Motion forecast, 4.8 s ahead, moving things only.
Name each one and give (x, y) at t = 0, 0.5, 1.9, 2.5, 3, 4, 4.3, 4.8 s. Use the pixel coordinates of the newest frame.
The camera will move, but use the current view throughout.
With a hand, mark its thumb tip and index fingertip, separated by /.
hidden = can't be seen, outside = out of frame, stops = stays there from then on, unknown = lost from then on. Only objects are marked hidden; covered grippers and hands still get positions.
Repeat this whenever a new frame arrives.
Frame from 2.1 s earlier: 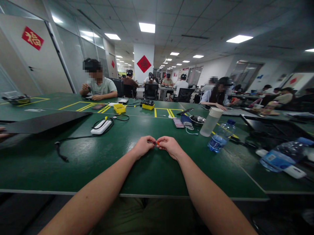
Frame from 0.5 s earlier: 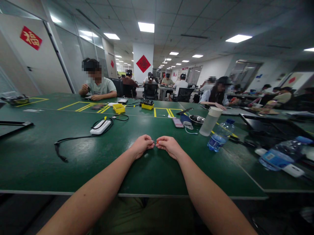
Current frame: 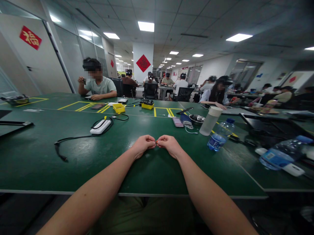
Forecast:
small gray and orange connector: hidden hidden hidden hidden hidden hidden (96, 146) (152, 146)
left hand: (156, 144)/(155, 142) (157, 146)/(158, 141) (156, 142)/(154, 141) (155, 140)/(157, 141) (154, 138)/(154, 142) (99, 138)/(96, 142) (104, 135)/(101, 142) (151, 144)/(155, 143)

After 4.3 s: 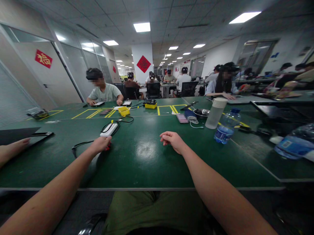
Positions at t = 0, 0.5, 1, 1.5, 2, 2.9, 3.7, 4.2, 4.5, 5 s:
small gray and orange connector: (107, 148) (158, 144) (160, 143) (159, 139) stops
left hand: (113, 138)/(110, 144) (157, 142)/(160, 141) (159, 145)/(161, 144) (158, 141)/(161, 139) stops
right hand: (163, 137)/(161, 137) (164, 139)/(163, 139) (161, 148)/(162, 146) (162, 141)/(162, 139) stops

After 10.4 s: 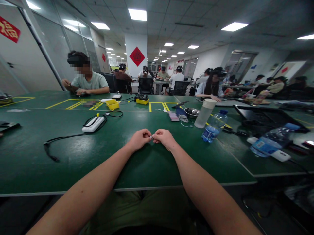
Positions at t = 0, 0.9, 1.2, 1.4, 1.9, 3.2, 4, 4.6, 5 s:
small gray and orange connector: (151, 137) (146, 133) hidden hidden hidden hidden hidden hidden hidden
small gray and orange connector: hidden hidden hidden hidden hidden hidden (97, 135) (148, 142) (148, 141)
left hand: (152, 139)/(151, 137) (151, 137)/(148, 134) (147, 133)/(145, 130) (142, 133)/(143, 128) (140, 134)/(142, 131) (122, 137)/(123, 138) (94, 137)/(98, 137) (146, 141)/(151, 140) (152, 144)/(152, 143)
right hand: (151, 136)/(154, 136) (152, 134)/(152, 133) (152, 134)/(151, 135) (152, 134)/(151, 135) (152, 135)/(151, 135) (151, 137)/(149, 137) (150, 138)/(149, 138) (154, 137)/(154, 139) (150, 145)/(151, 146)

